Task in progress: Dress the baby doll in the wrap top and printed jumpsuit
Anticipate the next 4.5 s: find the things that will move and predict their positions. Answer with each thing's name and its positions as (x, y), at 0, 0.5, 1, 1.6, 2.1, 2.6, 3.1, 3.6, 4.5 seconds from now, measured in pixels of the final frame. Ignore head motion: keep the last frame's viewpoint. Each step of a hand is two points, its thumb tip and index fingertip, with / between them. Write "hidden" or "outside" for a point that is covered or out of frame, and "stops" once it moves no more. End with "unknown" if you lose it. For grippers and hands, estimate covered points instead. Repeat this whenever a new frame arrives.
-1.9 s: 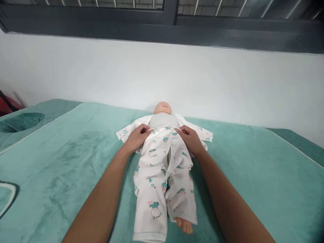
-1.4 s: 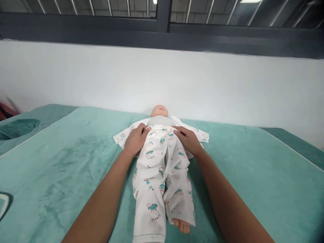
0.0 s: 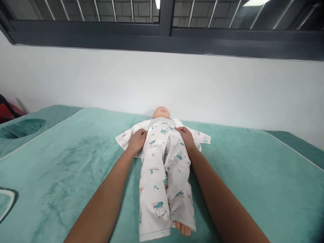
white printed baby pants: (165, 167) (165, 169) (164, 169) (161, 173) (162, 171) (162, 168) (164, 172) (163, 175) (163, 168)
left hand: (148, 132)/(147, 137) (149, 146)/(150, 144) (151, 142)/(149, 142) (148, 143)/(148, 144) (149, 139)/(149, 140) (152, 137)/(153, 137) (145, 133)/(147, 134) (149, 133)/(147, 138) (146, 122)/(144, 124)
right hand: (175, 128)/(178, 133) (181, 142)/(183, 145) (181, 141)/(179, 139) (180, 149)/(185, 154) (179, 154)/(174, 150) (174, 143)/(171, 140) (177, 146)/(179, 142) (180, 140)/(181, 141) (176, 128)/(179, 131)

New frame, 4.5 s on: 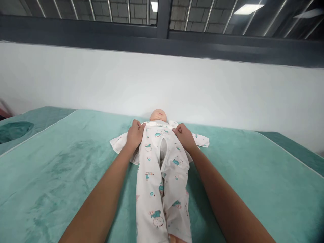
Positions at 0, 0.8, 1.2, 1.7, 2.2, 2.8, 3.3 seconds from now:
white printed baby top: (127, 140) (127, 140) (127, 140) (127, 140) (127, 140) (127, 140) (137, 132)
left hand: (144, 125)/(142, 127) (146, 124)/(146, 128) (145, 124)/(145, 127) (147, 124)/(149, 124) (144, 127)/(149, 124) (144, 128)/(150, 124) (143, 142)/(147, 140)
right hand: (174, 131)/(177, 133) (169, 126)/(169, 129) (169, 123)/(171, 127) (167, 124)/(167, 127) (168, 124)/(167, 127) (168, 123)/(171, 127) (178, 138)/(175, 137)

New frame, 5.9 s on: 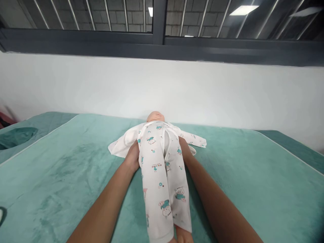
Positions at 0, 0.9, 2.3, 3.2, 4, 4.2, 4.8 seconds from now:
baby doll: (156, 128) (157, 129) (150, 142) (156, 133) (157, 133) (157, 135) (158, 132)
white printed baby pants: (163, 169) (160, 170) (153, 182) (160, 173) (161, 176) (163, 183) (160, 188)
white printed baby top: (134, 134) (132, 136) (119, 155) (128, 146) (129, 147) (128, 152) (131, 153)
left hand: (149, 140)/(150, 139) (144, 136)/(146, 133) outside (139, 169)/(144, 159) (145, 169)/(146, 168) (140, 184)/(142, 186) (122, 154)/(121, 155)
right hand: (171, 140)/(170, 143) (174, 138)/(170, 134) outside (172, 168)/(166, 161) (174, 177)/(165, 176) (181, 186)/(174, 190) (186, 149)/(191, 154)

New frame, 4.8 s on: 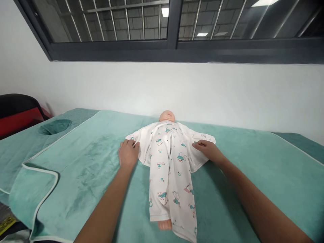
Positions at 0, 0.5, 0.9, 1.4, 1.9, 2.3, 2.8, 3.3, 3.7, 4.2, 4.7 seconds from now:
white printed baby top: (146, 142) (170, 141) stops
left hand: (138, 143)/(136, 144) (170, 141)/(166, 144) (159, 123)/(155, 125) (160, 120)/(162, 120) (168, 122)/(170, 121) (166, 120)/(168, 121) (168, 119)/(169, 120) (170, 122)/(169, 121) stops
right hand: (193, 143)/(198, 148) (184, 132)/(182, 138) (176, 124)/(176, 126) (173, 120)/(175, 125) (171, 120)/(170, 122) (172, 121)/(172, 121) (171, 120)/(170, 120) (171, 121)/(171, 122) (171, 122)/(173, 121) (171, 126)/(171, 123) (169, 126)/(171, 122)

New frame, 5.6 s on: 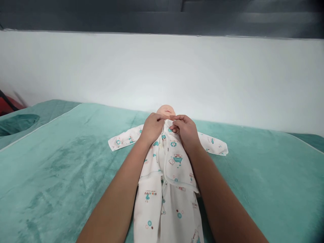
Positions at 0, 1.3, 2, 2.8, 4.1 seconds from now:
left hand: (163, 120)/(171, 119) (160, 135)/(162, 135) (164, 135)/(165, 134) (163, 135)/(163, 134) (162, 136)/(163, 134)
right hand: (174, 123)/(174, 119) (166, 133)/(167, 134) (167, 136)/(168, 133) (167, 138)/(168, 137) (168, 137)/(168, 133)

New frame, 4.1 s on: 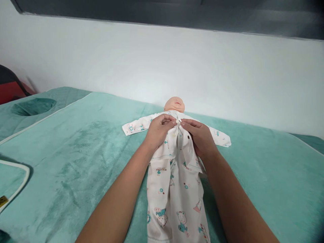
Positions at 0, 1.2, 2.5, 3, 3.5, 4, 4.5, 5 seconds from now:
left hand: (176, 123)/(176, 122) (178, 123)/(175, 124) (174, 126)/(177, 121) (174, 124)/(179, 122) (174, 137)/(175, 136) (178, 134)/(177, 135) stops
right hand: (182, 124)/(180, 122) (176, 129)/(175, 127) (179, 123)/(179, 126) (179, 124)/(179, 126) (171, 141)/(182, 145) (184, 133)/(185, 138) (179, 136)/(180, 137) (182, 135)/(181, 140)

